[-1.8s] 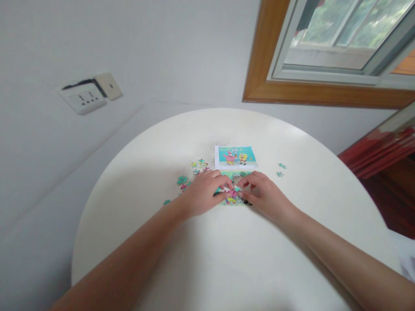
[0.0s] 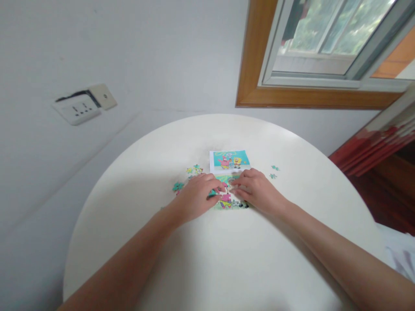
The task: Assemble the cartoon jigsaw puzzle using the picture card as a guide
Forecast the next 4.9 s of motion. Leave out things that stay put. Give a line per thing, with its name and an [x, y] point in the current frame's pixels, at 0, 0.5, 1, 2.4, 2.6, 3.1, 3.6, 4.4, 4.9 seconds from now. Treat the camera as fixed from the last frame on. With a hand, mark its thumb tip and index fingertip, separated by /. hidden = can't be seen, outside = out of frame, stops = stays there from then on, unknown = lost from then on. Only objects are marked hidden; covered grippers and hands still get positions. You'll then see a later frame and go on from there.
teal and dark pink jigsaw piece: [232, 187] [233, 187] [232, 185] [235, 188] [237, 186] [263, 168] [261, 170] [258, 173] [258, 173]
left hand: [220, 195]/[223, 192] [221, 195]/[224, 193] [223, 196]/[224, 193] [214, 187]/[217, 184] [195, 172]/[201, 170] [188, 173]/[193, 171] [180, 172]/[186, 168] [184, 177]/[189, 171] [184, 177]/[189, 170]
right hand: [235, 190]/[231, 186] [239, 191]/[236, 189] [244, 185]/[235, 192] [236, 193]/[237, 190] [242, 188]/[240, 185] [265, 168]/[262, 167] [221, 170]/[214, 171] [201, 173]/[201, 170] [204, 185]/[197, 184]

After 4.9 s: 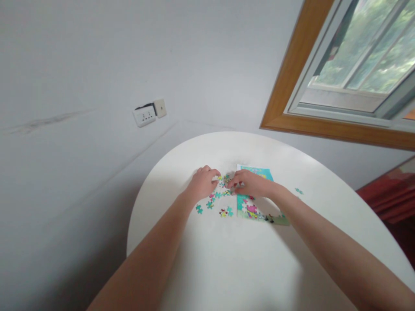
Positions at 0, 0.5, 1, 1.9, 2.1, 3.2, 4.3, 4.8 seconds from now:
left hand: [216, 181]/[220, 177] [217, 181]/[220, 176] [215, 182]/[220, 176] [211, 180]/[217, 175] [211, 181]/[216, 174] [215, 181]/[217, 178] [205, 189]/[211, 185] [210, 193]/[212, 191]
right hand: [234, 192]/[228, 189] [232, 194]/[227, 193] [226, 213]/[224, 210] [226, 176]/[224, 173] [224, 179]/[220, 176] [226, 178]/[223, 177] [216, 200]/[212, 196] [217, 201]/[216, 195]

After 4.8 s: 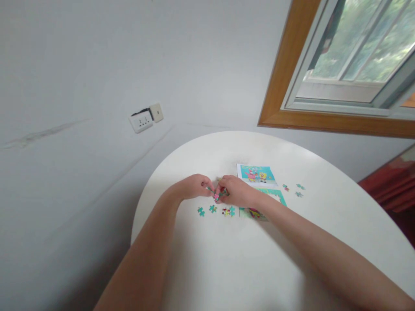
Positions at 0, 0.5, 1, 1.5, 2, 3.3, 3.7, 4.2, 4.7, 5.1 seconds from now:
pink and turquoise jigsaw piece: [217, 197] [242, 179] [251, 196] [251, 196] [253, 193] [249, 195] [249, 195] stops
left hand: [210, 194]/[212, 193] [221, 196]/[218, 199] [246, 194]/[247, 195] [247, 194]/[247, 194] [250, 191]/[251, 192] [243, 201]/[247, 196] [243, 203]/[246, 195] [246, 207]/[244, 192] [251, 206]/[245, 194] [251, 206]/[245, 194]
right hand: [218, 202]/[217, 196] [244, 183]/[238, 178] [266, 202]/[257, 202] [261, 205]/[254, 204] [261, 198]/[256, 200] [252, 196]/[251, 196] [251, 194]/[251, 196] [253, 189]/[252, 191] [262, 210]/[254, 198] [262, 211]/[253, 199]

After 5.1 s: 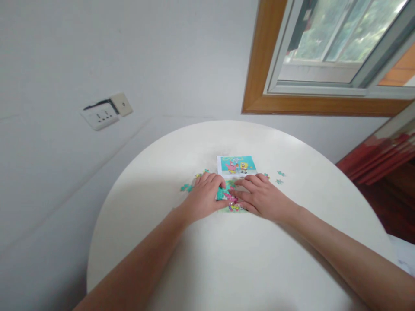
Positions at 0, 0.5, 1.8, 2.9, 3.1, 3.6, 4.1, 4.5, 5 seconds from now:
left hand: [230, 201]/[223, 190] [226, 194]/[224, 190] [226, 193]/[228, 189] [223, 196]/[225, 191] [223, 197]/[226, 191] [224, 208]/[226, 192] [223, 207]/[226, 191] [237, 211]/[236, 183] [236, 209]/[235, 183]
right hand: [239, 206]/[231, 194] [240, 204]/[232, 194] [241, 204]/[233, 197] [236, 207]/[230, 199] [236, 205]/[229, 199] [245, 204]/[231, 201] [254, 196]/[241, 186] [269, 212]/[257, 178] [266, 208]/[257, 177]

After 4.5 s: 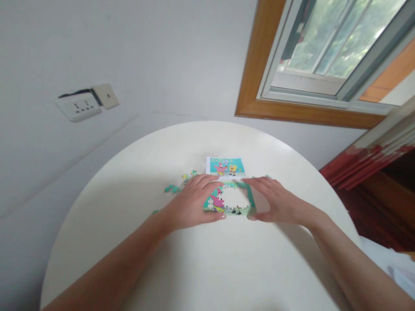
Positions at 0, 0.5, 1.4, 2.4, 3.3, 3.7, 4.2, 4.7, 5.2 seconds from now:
left hand: [222, 216]/[223, 186] [222, 212]/[222, 186] [206, 201]/[209, 182] [192, 189]/[201, 186] [204, 211]/[209, 181] [206, 214]/[210, 182] [208, 214]/[211, 182] [212, 204]/[211, 176] [182, 161]/[193, 160]
right hand: [254, 217]/[244, 181] [251, 212]/[245, 181] [258, 202]/[250, 182] [267, 190]/[255, 188] [259, 217]/[249, 183] [254, 213]/[247, 178] [254, 212]/[246, 179] [245, 205]/[244, 173] [253, 187]/[247, 178]

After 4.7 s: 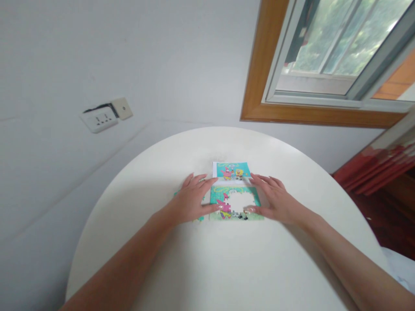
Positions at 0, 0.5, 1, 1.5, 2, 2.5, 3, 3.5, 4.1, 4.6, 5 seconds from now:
left hand: [219, 208]/[217, 181] [190, 167]/[200, 165] [184, 175]/[194, 174] [175, 188]/[181, 188] [169, 199]/[177, 192] [171, 198]/[179, 194] [171, 197]/[178, 194] [168, 197]/[176, 196] [184, 188]/[191, 184] [192, 198]/[195, 192] [195, 208]/[195, 198]
right hand: [252, 210]/[250, 178] [260, 192]/[253, 183] [225, 204]/[220, 206] [196, 198]/[190, 195] [185, 199]/[184, 193] [191, 197]/[189, 194] [186, 215]/[180, 212] [195, 199]/[189, 199] [207, 189]/[202, 189] [206, 194]/[201, 194] [206, 194]/[201, 194]

